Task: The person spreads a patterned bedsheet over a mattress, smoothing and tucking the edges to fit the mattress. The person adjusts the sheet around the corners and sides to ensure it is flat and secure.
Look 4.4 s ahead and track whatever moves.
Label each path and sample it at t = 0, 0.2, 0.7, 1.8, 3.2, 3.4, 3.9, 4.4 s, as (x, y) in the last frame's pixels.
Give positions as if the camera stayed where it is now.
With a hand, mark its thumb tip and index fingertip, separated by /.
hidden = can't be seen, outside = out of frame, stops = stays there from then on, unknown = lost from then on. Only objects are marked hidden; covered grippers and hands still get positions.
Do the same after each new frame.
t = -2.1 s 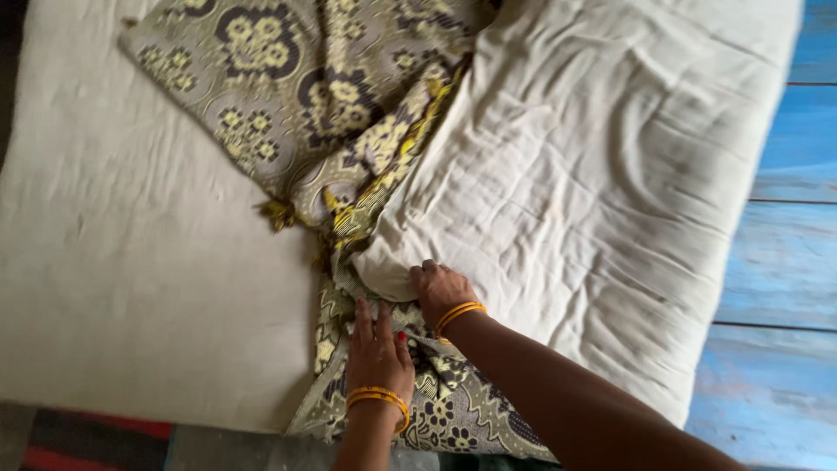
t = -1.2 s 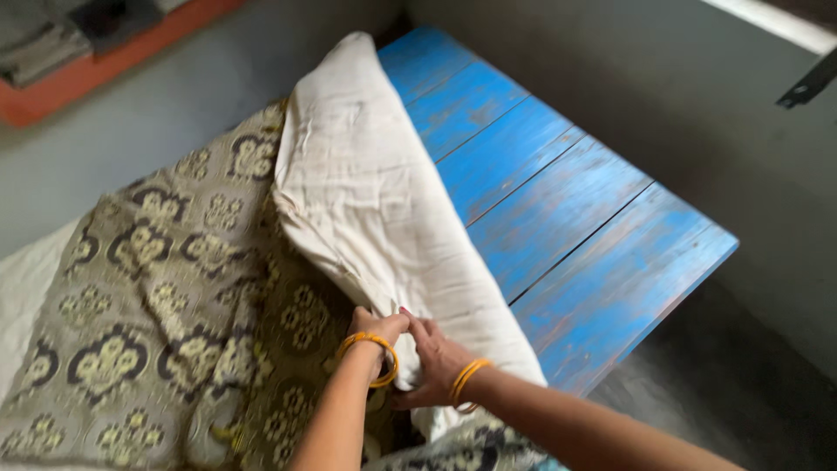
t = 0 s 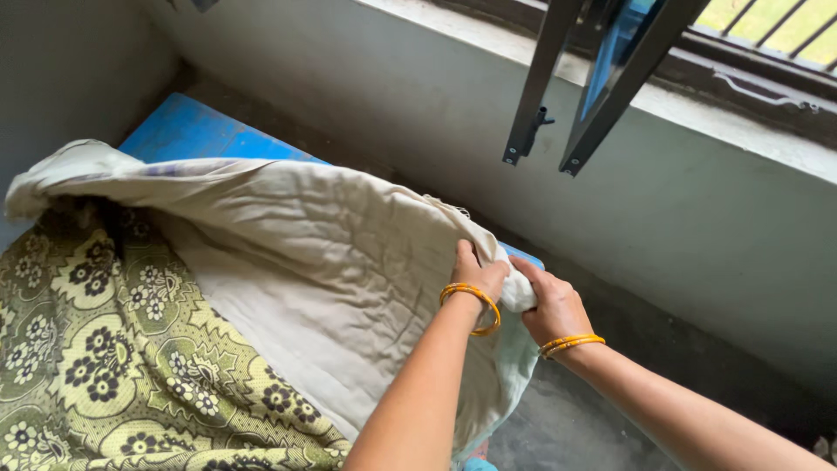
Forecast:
green floral patterned bedsheet: (131, 360) (131, 360) (131, 360) (131, 360) outside outside outside outside
white mattress: (314, 275) (318, 279) (342, 266) stops
left hand: (504, 265)/(482, 246) (509, 293)/(506, 266) (435, 307)/(434, 285) outside outside outside outside outside
right hand: (531, 306)/(511, 256) (539, 281)/(532, 263) (461, 297)/(450, 289) outside outside outside outside outside

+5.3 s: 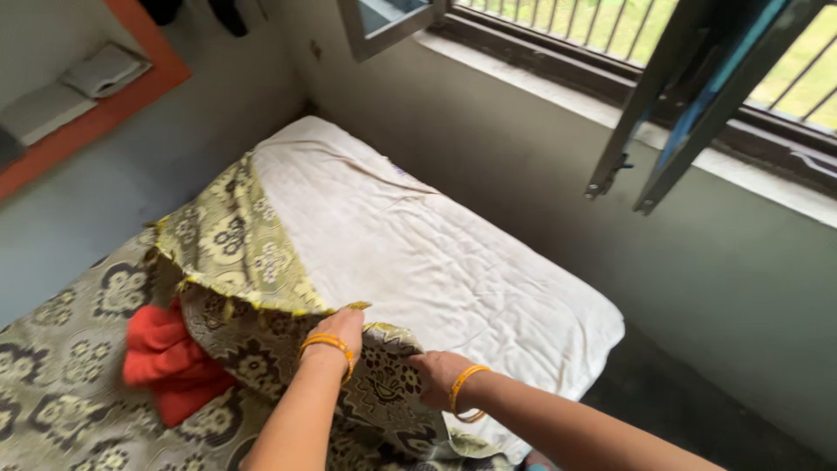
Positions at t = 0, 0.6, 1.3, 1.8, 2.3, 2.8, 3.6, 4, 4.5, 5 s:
green floral patterned bedsheet: (229, 340) (414, 265) (429, 265) (290, 390) (290, 390) (290, 390) (290, 390) (290, 390) (290, 422) (306, 417)
left hand: (348, 327)/(352, 323) (537, 244)/(549, 234) (573, 286)/(605, 271) (522, 288)/(547, 271) (427, 350)/(438, 315) outside/(354, 425) outside outside outside outside
right hand: (425, 400)/(407, 362) (599, 306)/(593, 275) (644, 327)/(652, 303) (575, 313)/(569, 289) (461, 346)/(443, 320) (395, 446)/(367, 423) outside outside outside outside

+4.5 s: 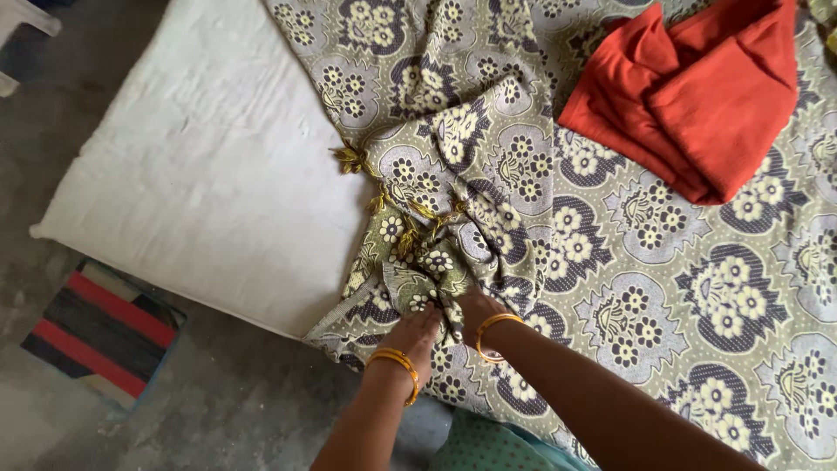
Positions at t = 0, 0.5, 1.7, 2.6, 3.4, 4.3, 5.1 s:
green floral patterned bedsheet: (575, 222) (562, 228) (549, 195) (397, 124) (355, 166) (382, 179) (407, 160)
left hand: (419, 349)/(436, 309) (400, 340)/(409, 304) (242, 227)/(249, 220) outside (2, 143)/outside (73, 158)/(97, 158) (90, 193)/(113, 187)
right hand: (469, 330)/(459, 303) (468, 312)/(472, 300) (327, 237)/(326, 210) (125, 108)/(128, 91) (9, 154)/(41, 124) (69, 188)/(82, 179) (145, 223)/(152, 216)

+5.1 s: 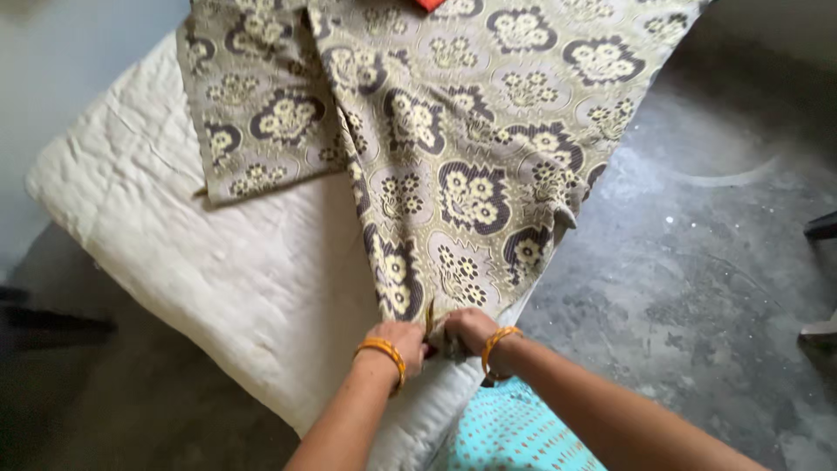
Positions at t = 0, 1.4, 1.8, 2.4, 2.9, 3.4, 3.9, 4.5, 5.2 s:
green floral patterned bedsheet: (438, 111) (437, 122) (452, 121) (465, 146) (448, 162) (412, 186) (422, 213) (394, 292) (397, 305)
left hand: (424, 351)/(415, 342) (439, 382)/(406, 352) (437, 351)/(431, 330) (442, 405)/(430, 381) (414, 368)/(401, 363) (414, 425)/(403, 392) (407, 418)/(404, 405) outside outside
right hand: (448, 336)/(439, 334) (431, 346)/(442, 360) (456, 363)/(446, 335) (457, 401)/(451, 374) (442, 408)/(433, 372) (430, 424)/(429, 400) outside/(427, 443) outside outside

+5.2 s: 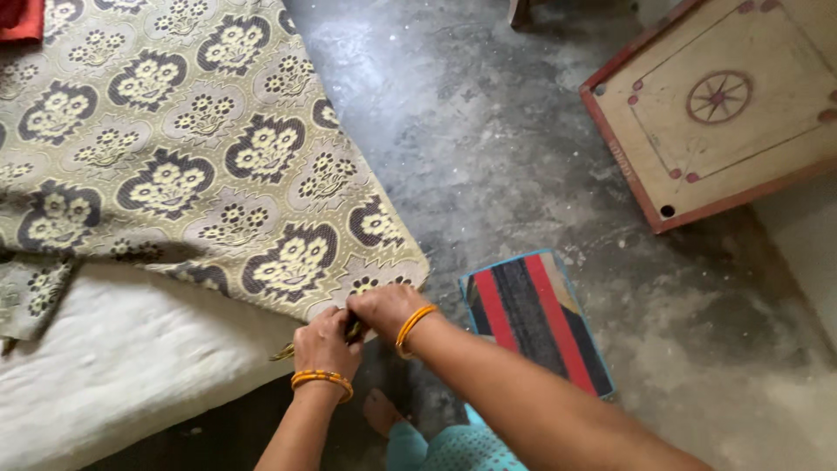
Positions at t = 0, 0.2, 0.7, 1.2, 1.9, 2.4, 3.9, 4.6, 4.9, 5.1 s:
green floral patterned bedsheet: (177, 150) (182, 152) (176, 169) (132, 183) (168, 199) (186, 217) (236, 217) (218, 227) (196, 246) (178, 246)
left hand: (359, 338)/(351, 323) (332, 339)/(333, 327) (294, 355)/(304, 349) (290, 373)/(290, 350) (214, 351)/(225, 347) (233, 407)/(239, 407) (309, 296)/(305, 283) (219, 330)/(182, 340) (202, 337)/(200, 339) (193, 331)/(192, 335)
right hand: (359, 324)/(363, 314) (370, 317)/(362, 319) (391, 328)/(383, 326) (302, 359)/(300, 342) (348, 381)/(337, 369) (336, 285)/(317, 268) (331, 266)/(328, 232) (235, 335)/(227, 295) (202, 352)/(196, 335) (210, 348)/(198, 336)

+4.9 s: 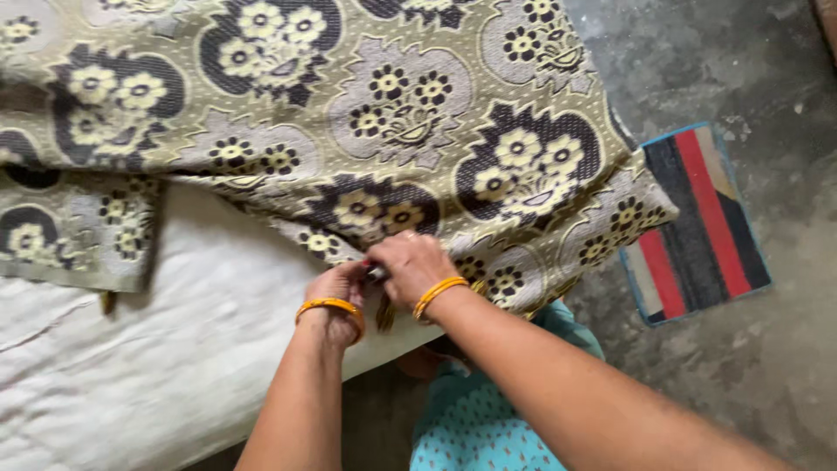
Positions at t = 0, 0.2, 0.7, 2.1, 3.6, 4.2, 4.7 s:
green floral patterned bedsheet: (340, 131) (321, 130) (317, 124) (186, 156) (203, 166) (196, 165) (153, 197)
left hand: (362, 260)/(358, 262) (359, 254)/(356, 259) (240, 270)/(275, 246) (280, 403)/(286, 387) (239, 383)/(241, 372) (94, 354)/(77, 330) (125, 387)/(138, 368)
right hand: (390, 282)/(376, 259) (401, 275)/(378, 261) (423, 288)/(395, 280) (285, 406)/(278, 384) (307, 395)/(284, 376) (302, 409)/(271, 392) (198, 441)/(156, 374)

